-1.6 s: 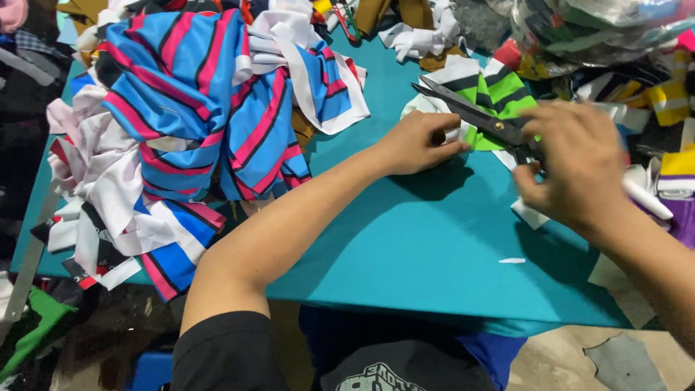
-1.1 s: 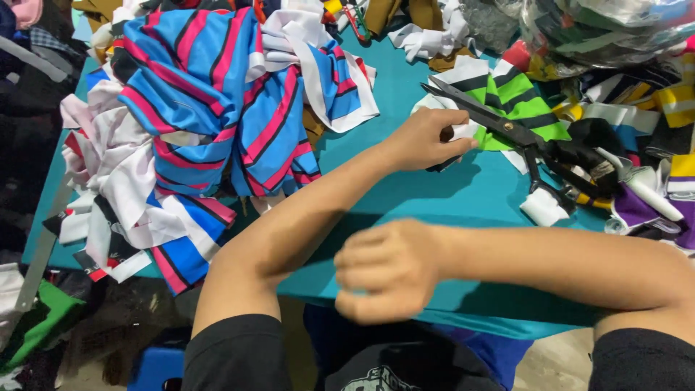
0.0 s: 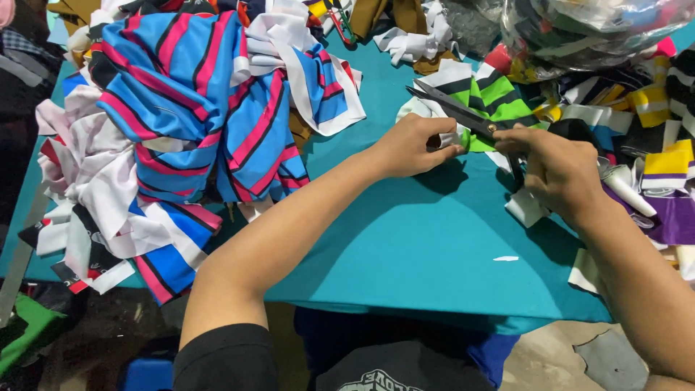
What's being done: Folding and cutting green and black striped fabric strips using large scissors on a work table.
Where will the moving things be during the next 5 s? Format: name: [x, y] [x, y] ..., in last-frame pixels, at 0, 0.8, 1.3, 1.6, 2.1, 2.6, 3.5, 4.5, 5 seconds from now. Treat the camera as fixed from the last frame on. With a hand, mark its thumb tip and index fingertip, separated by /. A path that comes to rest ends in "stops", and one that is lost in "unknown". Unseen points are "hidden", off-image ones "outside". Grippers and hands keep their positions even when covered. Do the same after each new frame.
green and black striped fabric strip: [451, 139] [491, 149] [440, 143] [478, 161] [506, 178] [514, 161] [560, 188] [442, 184] [469, 196]
left hand: [462, 150]/[444, 148] [447, 91]/[432, 94] [353, 61]/[345, 73] [440, 141]/[441, 118] [500, 155]/[505, 152] [490, 177]/[492, 147] [566, 185]/[582, 176] [351, 151]/[350, 149] [447, 201]/[446, 194]
right hand: [525, 179]/[501, 133] [536, 208]/[521, 205] [527, 201]/[503, 204] [529, 180]/[505, 169] [518, 201]/[486, 168] [532, 182]/[505, 149] [518, 193]/[507, 174] [484, 194]/[469, 183] [494, 168]/[487, 172]

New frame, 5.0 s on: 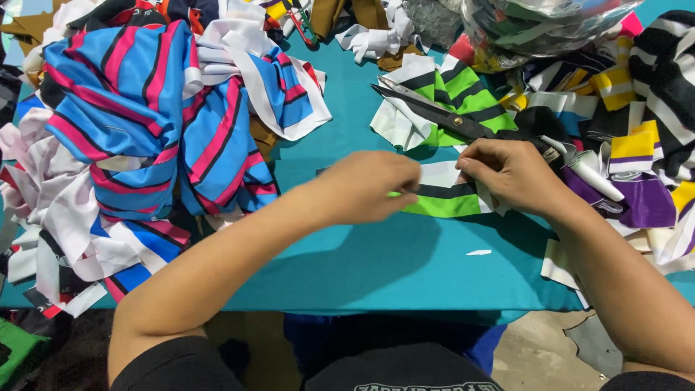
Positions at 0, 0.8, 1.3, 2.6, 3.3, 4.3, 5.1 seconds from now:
green and black striped fabric strip: [437, 191] [417, 188] [415, 191] [436, 174] [432, 181] [430, 190] [456, 167]
left hand: [413, 198]/[413, 191] [433, 167]/[433, 163] [438, 175]/[438, 163] [448, 197]/[458, 152] [448, 175]/[450, 169] [455, 176]/[441, 162] [447, 175]/[447, 170]
right hand: [461, 161]/[454, 165] [467, 156]/[466, 156] [462, 168]/[460, 163] [467, 168]/[458, 160] [461, 172]/[451, 164] [444, 192]/[443, 181] [514, 144]/[505, 140]

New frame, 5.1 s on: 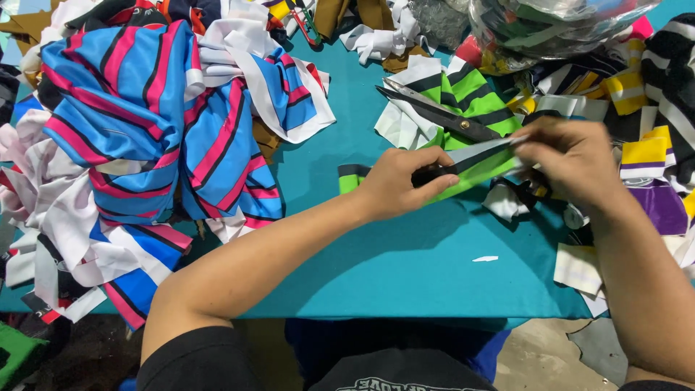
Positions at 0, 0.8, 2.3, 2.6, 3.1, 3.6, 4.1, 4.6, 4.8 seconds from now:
green and black striped fabric strip: [462, 172] [454, 163] [449, 164] [454, 158] [451, 162] [388, 208] [407, 190] [411, 189] [412, 188]
left hand: [454, 181]/[452, 175] [357, 197]/[356, 201] [372, 232]/[376, 217] [371, 215]/[378, 198] [373, 220]/[371, 217] [363, 204]/[362, 199] [372, 220]/[379, 208] [385, 234]/[384, 215] [384, 235]/[386, 213]
right hand: [521, 148]/[511, 144] [546, 126]/[539, 122] [525, 135]/[536, 112] [539, 117]/[549, 106] [525, 111]/[531, 110] [398, 194]/[394, 191] [445, 184]/[431, 153] [466, 150]/[456, 127] [442, 166]/[451, 161]

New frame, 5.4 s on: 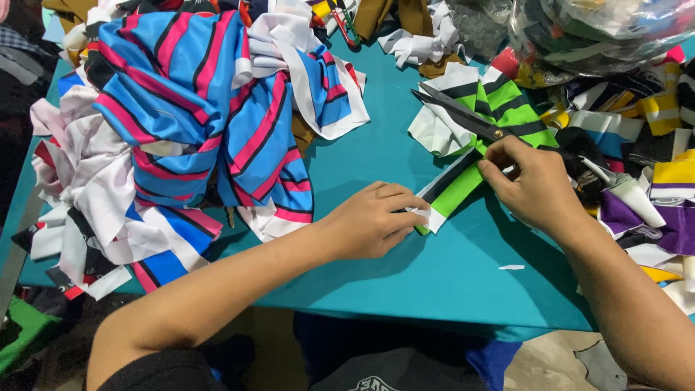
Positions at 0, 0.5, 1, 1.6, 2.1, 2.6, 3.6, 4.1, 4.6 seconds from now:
green and black striped fabric strip: [452, 185] [453, 190] [453, 191] [465, 182] [468, 183] [467, 185] [454, 202] [452, 207] [447, 207]
left hand: [412, 230]/[425, 223] [447, 62]/[433, 84] [403, 31]/[404, 40] [441, 220]/[451, 219] [444, 195]/[442, 199] [445, 212]/[440, 214] [471, 217]/[461, 177] [444, 224]/[458, 174] [443, 223]/[457, 182]
right hand: [481, 167]/[485, 162] [487, 164]/[487, 156] [487, 165]/[484, 157] [489, 158]/[490, 150] [489, 156]/[492, 150] [488, 158]/[490, 154] [473, 195]/[460, 176] [463, 216]/[452, 180] [456, 215]/[451, 192]

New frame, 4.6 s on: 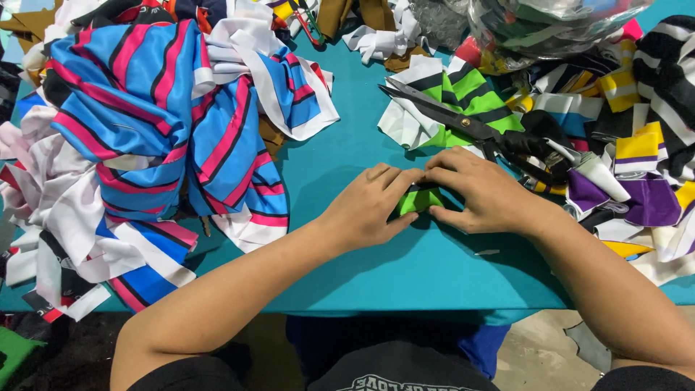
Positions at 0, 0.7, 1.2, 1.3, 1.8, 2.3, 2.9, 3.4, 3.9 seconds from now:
green and black striped fabric strip: [419, 198] [418, 200] [426, 193] [426, 192] [421, 192] [423, 190] [437, 176] stops
left hand: [417, 214]/[426, 173] [392, 193]/[398, 195] [410, 203]/[405, 196] [410, 201]/[404, 199] [401, 197]/[398, 200] [407, 181]/[412, 177] [411, 192]/[406, 194] [413, 192]/[407, 193] [415, 187]/[408, 189]
right hand: [428, 205]/[423, 183] [435, 185]/[441, 189] [438, 177]/[433, 165] [438, 175]/[432, 162] [436, 179]/[430, 165] [422, 191]/[422, 182] [446, 151]/[451, 143] stops

